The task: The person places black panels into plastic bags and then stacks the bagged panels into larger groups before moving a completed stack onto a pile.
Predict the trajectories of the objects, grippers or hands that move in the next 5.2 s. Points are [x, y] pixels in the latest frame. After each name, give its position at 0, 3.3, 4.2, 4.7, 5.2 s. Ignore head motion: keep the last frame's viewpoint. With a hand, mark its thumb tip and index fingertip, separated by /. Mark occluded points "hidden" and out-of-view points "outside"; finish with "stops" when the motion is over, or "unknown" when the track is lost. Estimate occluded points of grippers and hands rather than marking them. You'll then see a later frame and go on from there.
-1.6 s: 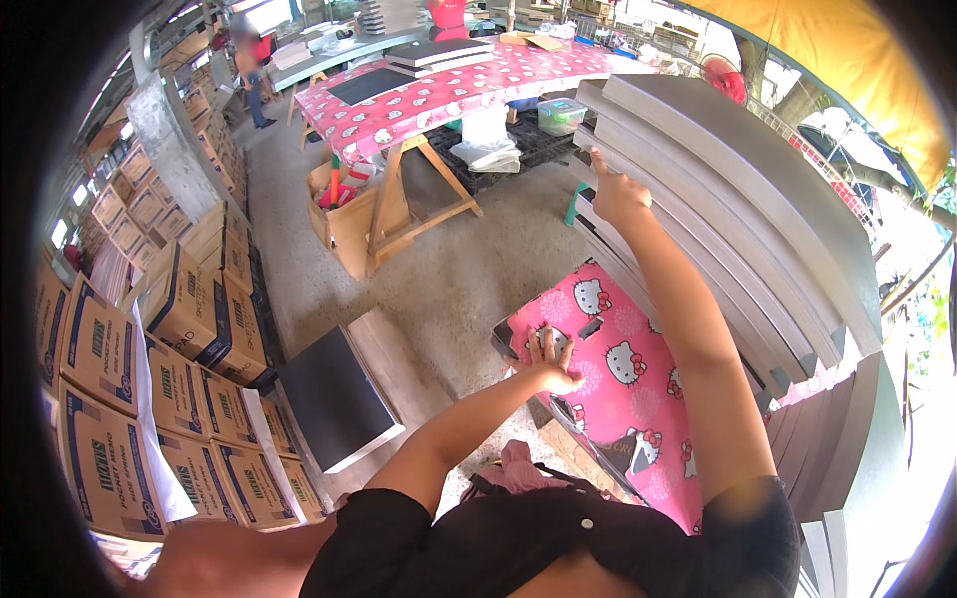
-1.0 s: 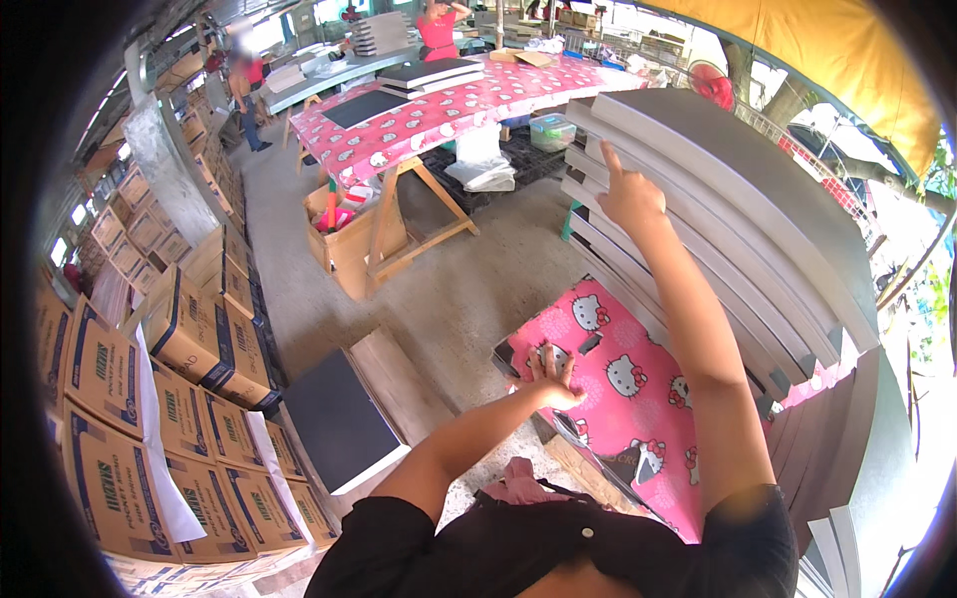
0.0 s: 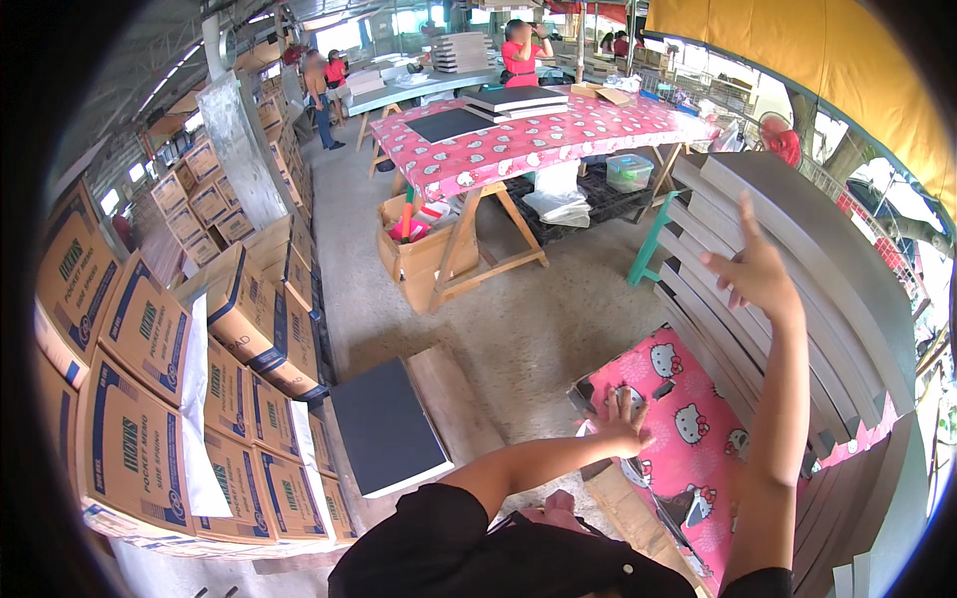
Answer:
thick stack of black panels: [894, 516] [875, 548] [845, 522] [743, 431] [744, 446]
left hand: [652, 437]/[646, 400] [891, 475]/[887, 489] [873, 458]/[878, 394] [655, 335]/[648, 278] [778, 467]/[831, 400]

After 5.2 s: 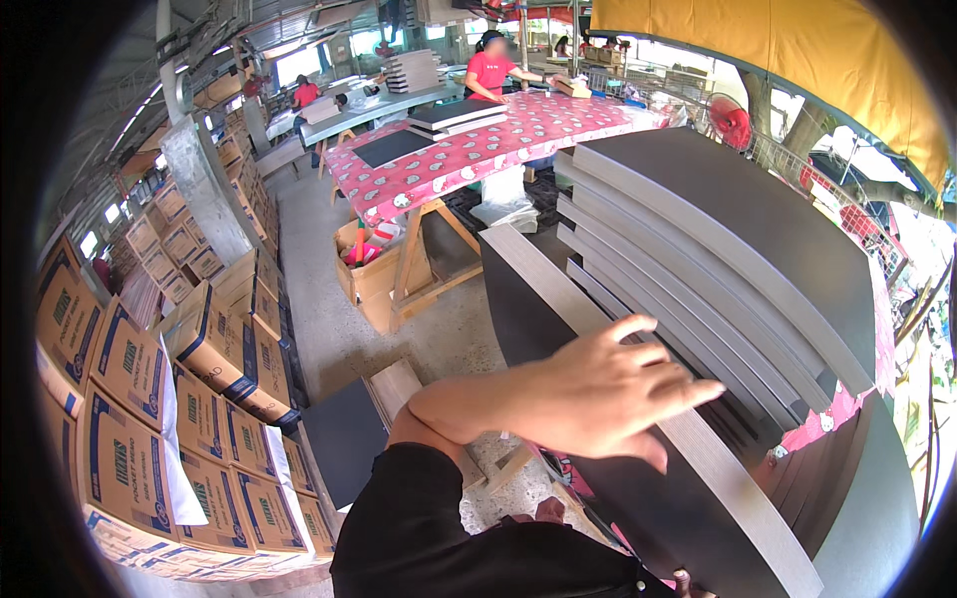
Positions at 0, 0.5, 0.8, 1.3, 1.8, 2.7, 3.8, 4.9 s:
thick stack of black panels: [650, 441] [676, 413] [683, 405] [682, 395] [727, 415] [700, 401] [709, 410] [726, 410]
left hand: [647, 470]/[712, 391] [715, 404]/[747, 362] [714, 400]/[756, 363] [712, 411]/[752, 376] [685, 415]/[735, 391] [687, 425]/[727, 391] [678, 423]/[717, 402] [684, 417]/[718, 402]
right hand: [695, 580]/[705, 584] [876, 510]/[880, 496] [800, 409]/[799, 403] [777, 420]/[776, 417] [769, 420]/[762, 420] [772, 409]/[770, 390] [754, 432]/[745, 418] [754, 436]/[746, 421]

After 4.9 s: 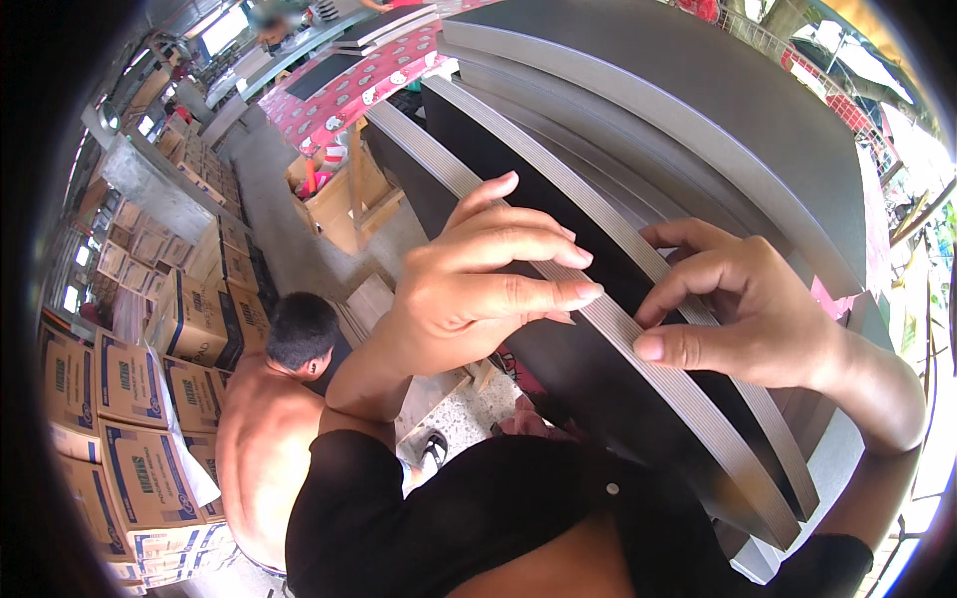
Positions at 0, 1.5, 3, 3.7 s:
thick stack of black panels: [613, 306] [598, 295] [637, 408] [636, 355]
left hand: [559, 314]/[592, 296] [570, 315]/[581, 306] [535, 318]/[533, 211] [518, 220]/[528, 160]
right hand: [653, 348]/[651, 321] [656, 362]/[659, 335] [766, 530]/[766, 507] [760, 547]/[758, 533]

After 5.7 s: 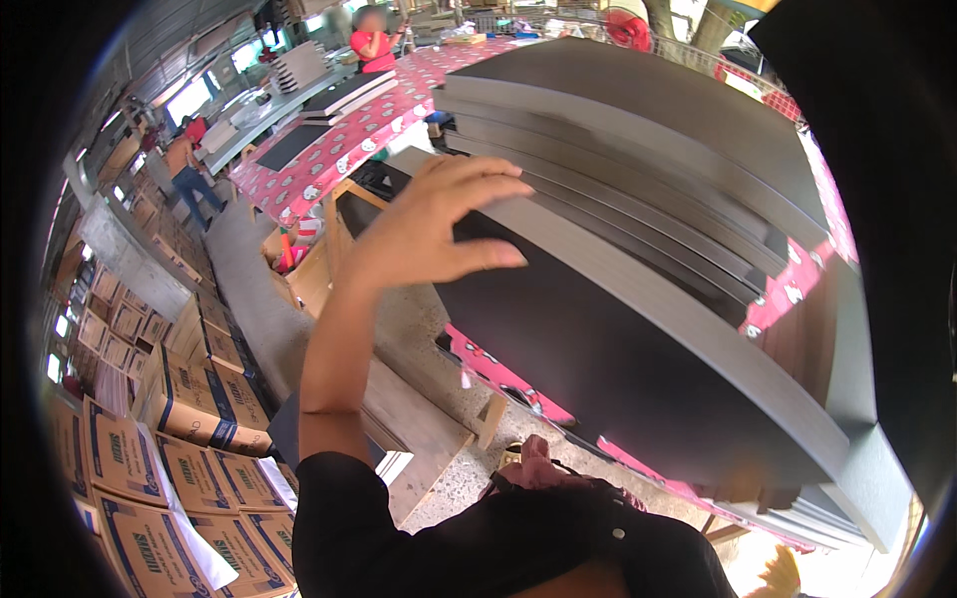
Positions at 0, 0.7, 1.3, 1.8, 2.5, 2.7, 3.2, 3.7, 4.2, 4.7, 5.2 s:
thick stack of black panels: [613, 329] [454, 316] [507, 374] [570, 315] [569, 303] [588, 211] [632, 43] [658, 113] [680, 90] stops
thin bunch of black panels: [890, 194] [465, 243] [543, 320] [589, 278] hidden hidden hidden hidden hidden hidden hidden
thick stack of black panels: [860, 419] [860, 419] [860, 419] [860, 419] [860, 419] [860, 419] [860, 419] [860, 419] [860, 419] [839, 406] [844, 436]
left hand: [509, 259]/[525, 189] [397, 255]/[350, 160] [379, 184]/[395, 161] [350, 191]/[381, 156] [422, 267]/[420, 254] [395, 191]/[393, 205] outside [519, 26]/[505, 40] outside [816, 327]/[789, 328] [837, 413]/[831, 411]
right hand: [861, 346]/[868, 324] [401, 150]/[428, 138] [772, 528]/[812, 506] [771, 481]/[817, 443] [665, 450]/[701, 451] [722, 419]/[753, 430] [819, 89]/[828, 124] [774, 111]/[793, 145] unknown

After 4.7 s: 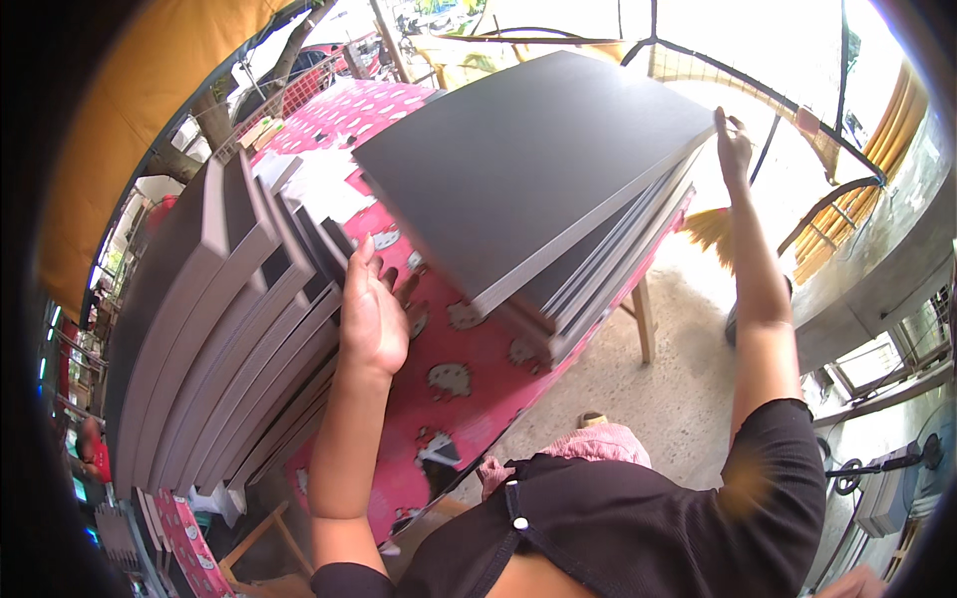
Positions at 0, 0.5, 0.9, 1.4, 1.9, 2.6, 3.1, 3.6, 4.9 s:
thick stack of black panels: [531, 172] [572, 170] [575, 172] [542, 256] [545, 276] [357, 362] [349, 435] [349, 463] [358, 477]
left hand: [366, 242]/[387, 250] [481, 222]/[486, 221] [427, 224]/[445, 231] [372, 222]/[360, 236] [353, 174]/[320, 234] [261, 580]/[231, 538] [267, 578]/[250, 562] [271, 569]/[171, 534] [263, 566]/[222, 521]
right hand: [716, 109]/[732, 118] [687, 94]/[693, 103] [703, 120]/[713, 136] [684, 130]/[682, 152] [624, 219]/[622, 212] [564, 297]/[570, 259] [505, 384]/[502, 331] [523, 392]/[521, 339] [233, 491]/[238, 480]

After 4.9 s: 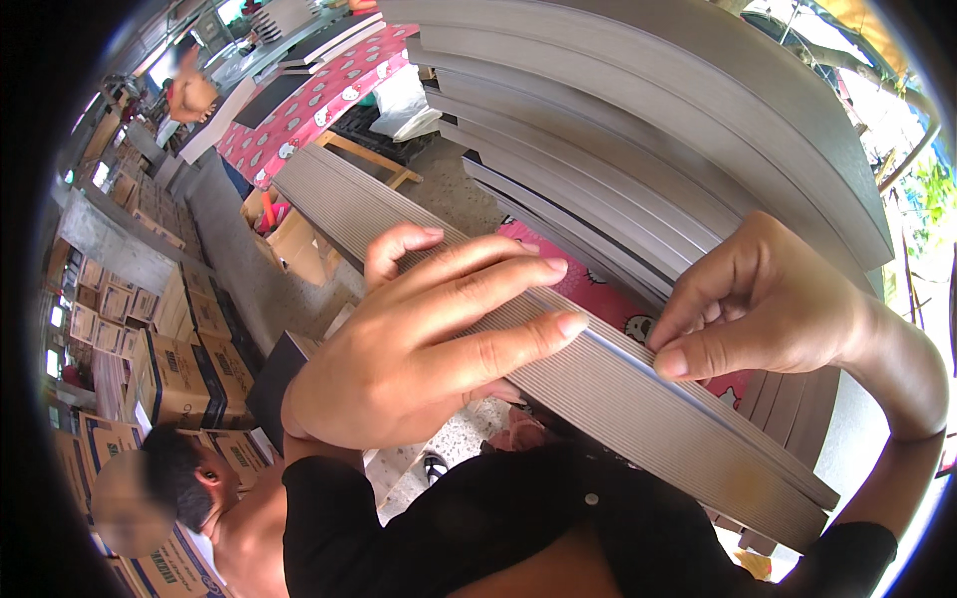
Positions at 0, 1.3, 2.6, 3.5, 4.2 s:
thick stack of black panels: [576, 366] [563, 364] [562, 370] [549, 379] [544, 383]
left hand: [492, 390]/[564, 321] [501, 394]/[552, 355] [494, 403]/[547, 362] [483, 404]/[528, 382] [488, 410]/[506, 395]
right hand: [661, 370]/[657, 349] [619, 419]/[614, 378] [645, 399]/[656, 378] [632, 423]/[645, 395] [631, 429]/[639, 399]

